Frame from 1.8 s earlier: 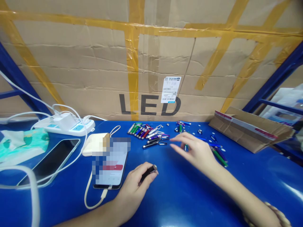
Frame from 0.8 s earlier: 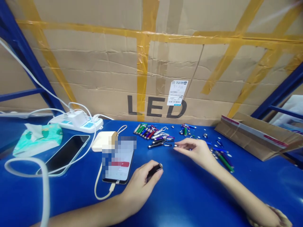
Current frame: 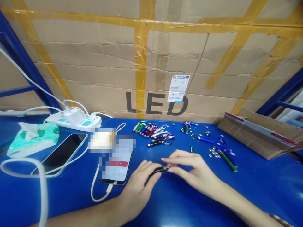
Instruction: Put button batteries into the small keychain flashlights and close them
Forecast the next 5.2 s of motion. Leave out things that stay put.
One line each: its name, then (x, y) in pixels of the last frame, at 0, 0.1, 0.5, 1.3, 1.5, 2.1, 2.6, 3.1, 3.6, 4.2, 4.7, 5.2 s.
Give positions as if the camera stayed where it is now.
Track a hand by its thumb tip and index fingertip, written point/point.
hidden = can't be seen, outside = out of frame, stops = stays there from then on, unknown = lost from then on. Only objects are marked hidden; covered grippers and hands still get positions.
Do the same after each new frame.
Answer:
black keychain flashlight: (157, 171) (157, 172) (158, 174) (164, 187) (160, 174) (155, 176) (156, 177) (156, 179) (157, 180) (157, 180) (155, 176) (143, 164)
flashlight end cap with ring: (166, 168) (166, 170) (167, 171) (169, 186) (166, 172) (165, 169) (166, 171) (166, 172) (167, 173) (167, 174) (162, 168) (144, 155)
black carabiner clip: (182, 130) (182, 130) (182, 130) (182, 130) (182, 130) (182, 130) (182, 130) (182, 130) (182, 130) (182, 130) (187, 137) (176, 143)
left hand: (159, 172)/(168, 170) (160, 173)/(169, 171) (161, 176)/(171, 174) (159, 186)/(165, 187) (159, 177)/(167, 179) (160, 173)/(167, 176) (161, 176)/(166, 179) (161, 177)/(165, 178) (163, 179)/(167, 181) (163, 180)/(167, 183) (160, 174)/(161, 184) (155, 159)/(148, 168)
right hand: (168, 168)/(159, 164) (167, 169)/(162, 167) (166, 169)/(169, 175) (164, 183)/(180, 205) (166, 172)/(175, 189) (190, 138)/(186, 137) (184, 144)/(184, 137) (230, 130)/(219, 124) (220, 135)/(221, 135) (185, 139)/(184, 134) (187, 139)/(189, 141) (181, 141)/(179, 143)

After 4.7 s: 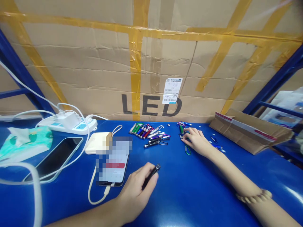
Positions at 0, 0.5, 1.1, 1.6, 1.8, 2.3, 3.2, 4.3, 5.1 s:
black keychain flashlight: (151, 175) (139, 164) (144, 165) (144, 166) (143, 166) (146, 171) (143, 166) (144, 167) (145, 170)
flashlight end cap with ring: (158, 167) (140, 155) (146, 157) (146, 158) (146, 158) (151, 164) (146, 158) (147, 160) (150, 163)
black carabiner clip: (181, 137) (170, 142) (156, 169) (156, 168) (156, 168) (160, 175) (155, 165) (155, 166) (156, 171)
left hand: (156, 172)/(157, 182) (151, 158)/(144, 168) (153, 159)/(150, 173) (153, 160)/(148, 173) (151, 162)/(148, 172) (153, 167)/(149, 177) (152, 160)/(149, 174) (153, 162)/(148, 172) (154, 166)/(147, 177)
right hand: (182, 139)/(184, 141) (175, 140)/(173, 143) (167, 171)/(160, 170) (164, 171)/(157, 165) (159, 176)/(152, 158) (157, 175)/(156, 178) (162, 167)/(150, 160) (159, 169)/(152, 161) (157, 174)/(156, 174)

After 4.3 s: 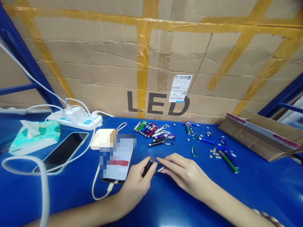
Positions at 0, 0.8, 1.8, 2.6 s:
black keychain flashlight: (148, 167) (149, 170) (155, 177) (159, 153)
flashlight end cap with ring: (152, 160) (155, 163) (160, 170) (166, 151)
black carabiner clip: (161, 168) (162, 173) (167, 167) (171, 151)
left hand: (158, 163)/(152, 173) (158, 167)/(151, 177) (163, 175)/(165, 177) (155, 169)/(152, 157)
right hand: (164, 170)/(157, 161) (162, 176)/(160, 175) (168, 170)/(167, 177) (171, 147)/(175, 163)

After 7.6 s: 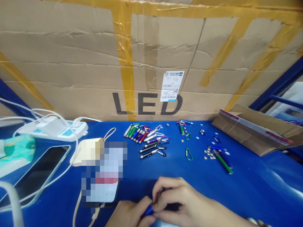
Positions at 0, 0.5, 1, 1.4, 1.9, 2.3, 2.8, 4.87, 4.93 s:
blue keychain flashlight: (149, 211) (141, 200) (133, 189) (134, 197) (139, 182) (137, 181) (141, 198) stops
silver button battery: hidden hidden hidden (203, 150) (166, 158) hidden hidden hidden hidden
right hand: (156, 216)/(152, 216) (200, 149)/(195, 145) (204, 147)/(207, 147) (202, 147)/(203, 149) (171, 166)/(165, 161) (158, 179)/(150, 167) (146, 188)/(141, 179) (156, 195)/(157, 186) (162, 178)/(162, 171)

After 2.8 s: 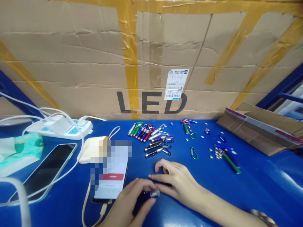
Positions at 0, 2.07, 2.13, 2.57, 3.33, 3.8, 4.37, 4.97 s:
blue keychain flashlight: (148, 195) (149, 197) (148, 197) (148, 195) (147, 192) (146, 189) (154, 198) (152, 197)
silver button battery: hidden hidden hidden hidden (203, 152) (202, 153) (171, 171) (162, 192)
left hand: (149, 195)/(155, 189) (148, 199)/(155, 198) unknown
right hand: (153, 186)/(147, 177) (163, 192)/(163, 184) (168, 176)/(168, 169) (214, 148)/(212, 147) (203, 150)/(204, 155) (203, 151)/(205, 157) (174, 172)/(172, 171) (171, 198)/(161, 198)

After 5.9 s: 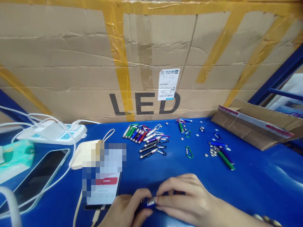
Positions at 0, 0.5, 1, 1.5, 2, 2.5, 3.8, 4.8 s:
blue keychain flashlight: (146, 203) (142, 198) (141, 199) (141, 197) (141, 192) (133, 198) (142, 189) (138, 202)
silver button battery: (155, 201) (153, 199) (150, 201) (148, 191) (146, 184) (145, 178) (152, 183) hidden
left hand: (148, 205)/(151, 201) (141, 197)/(147, 196) (142, 194)/(147, 200) (141, 193)/(147, 196) (147, 191)/(145, 189) (143, 188)/(146, 189) (144, 190)/(150, 184) (134, 201)/(142, 197)
right hand: (163, 209)/(155, 203) (162, 206)/(154, 197) (158, 213)/(151, 201) (160, 205)/(156, 200) (163, 184)/(157, 174) (161, 179)/(152, 171) (158, 186)/(150, 184) (157, 192)/(153, 181)

